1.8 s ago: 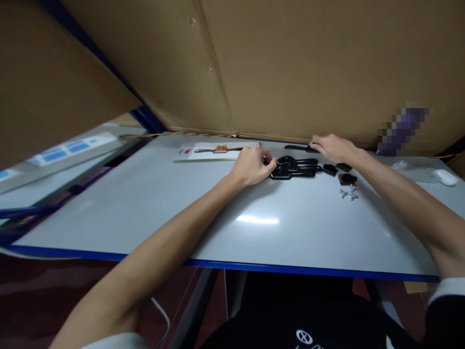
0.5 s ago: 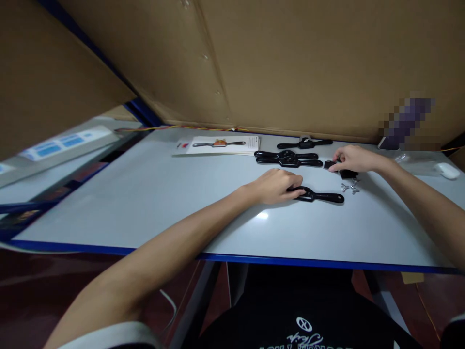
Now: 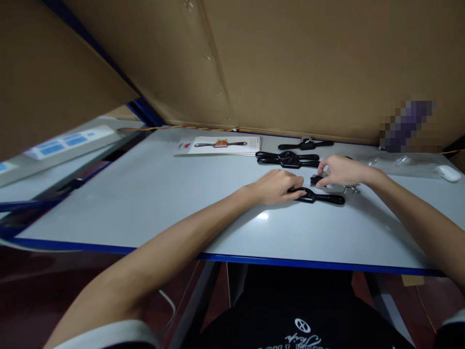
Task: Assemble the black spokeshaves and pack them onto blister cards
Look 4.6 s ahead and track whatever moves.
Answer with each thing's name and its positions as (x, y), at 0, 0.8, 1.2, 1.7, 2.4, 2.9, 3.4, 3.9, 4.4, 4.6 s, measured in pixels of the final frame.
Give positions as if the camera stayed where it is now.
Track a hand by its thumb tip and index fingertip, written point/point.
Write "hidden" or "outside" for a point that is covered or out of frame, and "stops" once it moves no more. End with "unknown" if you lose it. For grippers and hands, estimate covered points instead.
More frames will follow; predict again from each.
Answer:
black cap iron: (317, 179) (322, 172) (311, 186) (313, 187) (318, 180) (309, 193) stops
flat steel blade: (316, 183) (314, 177) (305, 187) (303, 189) (309, 190) (305, 189) (309, 187) stops
small silver thumbscrew: hidden hidden hidden hidden hidden hidden hidden (339, 186) (320, 180) (316, 185)
left hand: (305, 192)/(294, 193) (294, 187)/(298, 188) (296, 188)/(295, 190) (301, 188)/(302, 189) (301, 192)/(308, 187) (299, 182)/(303, 187) (303, 193)/(301, 189) stops
right hand: (315, 188)/(319, 178) (315, 178)/(320, 172) (305, 192)/(304, 186) (309, 190)/(306, 188) (320, 180)/(310, 178) (315, 189)/(311, 187) (335, 175)/(335, 178) (342, 187)/(342, 189) (326, 183)/(322, 185) (321, 186)/(311, 181)

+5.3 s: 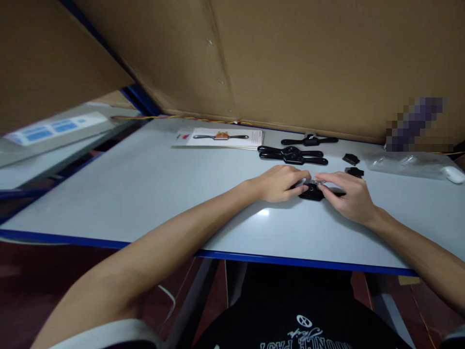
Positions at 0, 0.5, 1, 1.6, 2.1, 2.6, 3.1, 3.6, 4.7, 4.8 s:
small silver thumbscrew: (317, 182) (311, 188) stops
left hand: (305, 187)/(306, 184) (304, 187)/(306, 185) (305, 187)/(305, 184) (303, 187)/(305, 185) (304, 187)/(305, 185) (304, 186)/(305, 185) (304, 181)/(302, 187) stops
right hand: (322, 185)/(312, 181) (316, 190)/(305, 193) (314, 190)/(307, 192) (317, 190)/(316, 192) (315, 190)/(317, 196) (318, 194)/(307, 191) (315, 191)/(315, 193) (315, 199)/(308, 198) (321, 193)/(305, 190) (323, 192)/(306, 189)

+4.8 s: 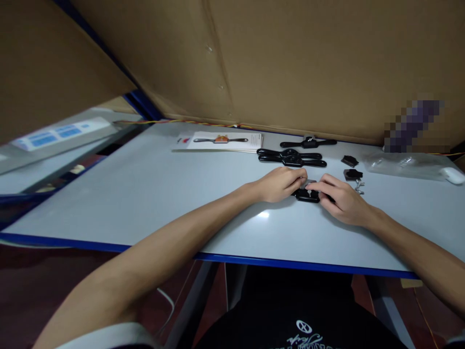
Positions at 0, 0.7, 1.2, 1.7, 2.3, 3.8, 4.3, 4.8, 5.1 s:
left hand: (303, 179)/(300, 187) (302, 180)/(300, 188) (302, 179)/(299, 187) (303, 180)/(299, 187) (302, 179)/(299, 187) (303, 183)/(309, 177) (304, 186)/(296, 191) (299, 196)/(296, 193) (302, 196)/(298, 193)
right hand: (322, 194)/(305, 192) (322, 195)/(310, 198) (322, 194)/(303, 193) (322, 197)/(313, 199) (322, 197)/(302, 191) (306, 191)/(311, 193) (312, 190)/(321, 190) (325, 200)/(314, 181) (316, 192)/(320, 189)

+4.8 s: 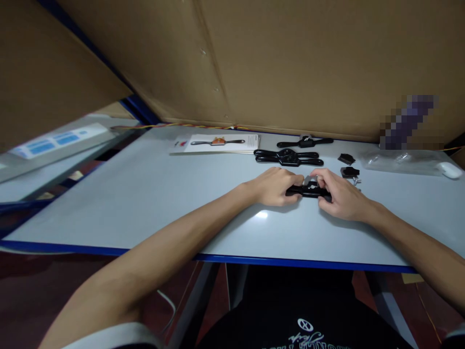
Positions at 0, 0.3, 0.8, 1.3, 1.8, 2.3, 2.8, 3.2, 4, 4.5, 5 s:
black spokeshave: (310, 190) (309, 189) (309, 188) (310, 185) (311, 187) (316, 185) (313, 181) (315, 182) (315, 182) (317, 173) (329, 157)
left hand: (297, 195)/(294, 193) (300, 195)/(296, 192) (301, 193)/(295, 191) (303, 192)/(297, 190) (301, 193)/(298, 188) (307, 188)/(299, 187) (305, 180)/(290, 189) (310, 183)/(285, 190) (309, 180)/(285, 191) (287, 152)/(288, 155) (285, 163)/(290, 156)
right hand: (323, 198)/(311, 180) (314, 191)/(317, 187) (310, 189)/(317, 194) (311, 186)/(320, 193) (312, 184)/(322, 195) (321, 178)/(326, 188) (322, 182)/(329, 190) (322, 183)/(327, 192) (325, 184)/(322, 186) (328, 178)/(323, 173) (340, 161)/(338, 158)

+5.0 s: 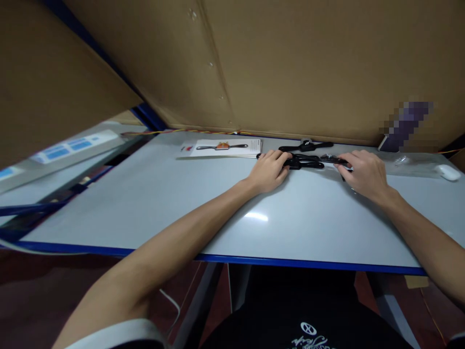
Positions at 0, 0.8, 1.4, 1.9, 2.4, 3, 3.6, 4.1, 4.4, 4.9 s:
black spokeshave: (328, 160) (317, 144) (323, 147) stops
black spokeshave: (292, 163) (296, 167) (299, 171) (302, 179) (305, 184) (307, 195) (307, 196) (307, 200) stops
black cap iron: (348, 173) (348, 173) (348, 173) (348, 173) (345, 175) (341, 173) (335, 174) (329, 182) stops
flat steel blade: hidden (348, 178) (348, 178) (348, 178) (344, 180) (344, 179) (339, 180) (333, 187) stops
left hand: (286, 167)/(291, 159) (289, 170)/(294, 168) (291, 171)/(297, 167) (294, 179)/(300, 176) (297, 185)/(296, 183) (301, 194)/(305, 194) (300, 196)/(291, 196) (299, 199)/(284, 196) stops
right hand: (339, 164)/(337, 162) (328, 150)/(326, 147) (341, 147)/(337, 144) (356, 172)/(350, 169) (343, 176)/(346, 176) (344, 176)/(340, 174) (337, 178)/(332, 172) (329, 181)/(329, 182) (330, 187)/(333, 183) (333, 182)/(339, 184)

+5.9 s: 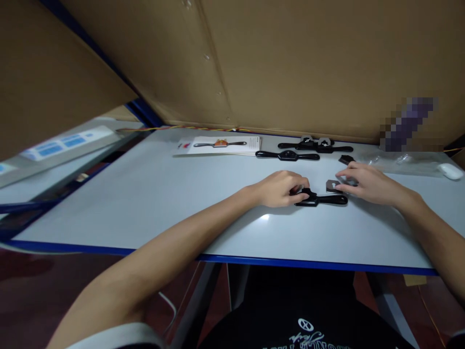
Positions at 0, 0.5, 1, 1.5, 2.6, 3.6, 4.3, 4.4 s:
black cap iron: (309, 195) (308, 195) (309, 193) (301, 172) (303, 177) (310, 196) stops
flat steel blade: (333, 185) (333, 185) (336, 185) (313, 185) (309, 195) (308, 190) stops
left hand: (306, 196)/(303, 196) (306, 197)/(303, 195) (307, 196)/(303, 195) (305, 171)/(294, 173) (306, 176)/(296, 179) (309, 198)/(306, 193) (301, 202)/(301, 197) (301, 202)/(301, 196)
right hand: (335, 186)/(335, 181) (333, 192)/(335, 185) (335, 192)/(335, 180) (321, 182)/(318, 184) (314, 191)/(311, 195) (336, 179)/(325, 170) (355, 183)/(358, 186) (354, 181)/(357, 185)

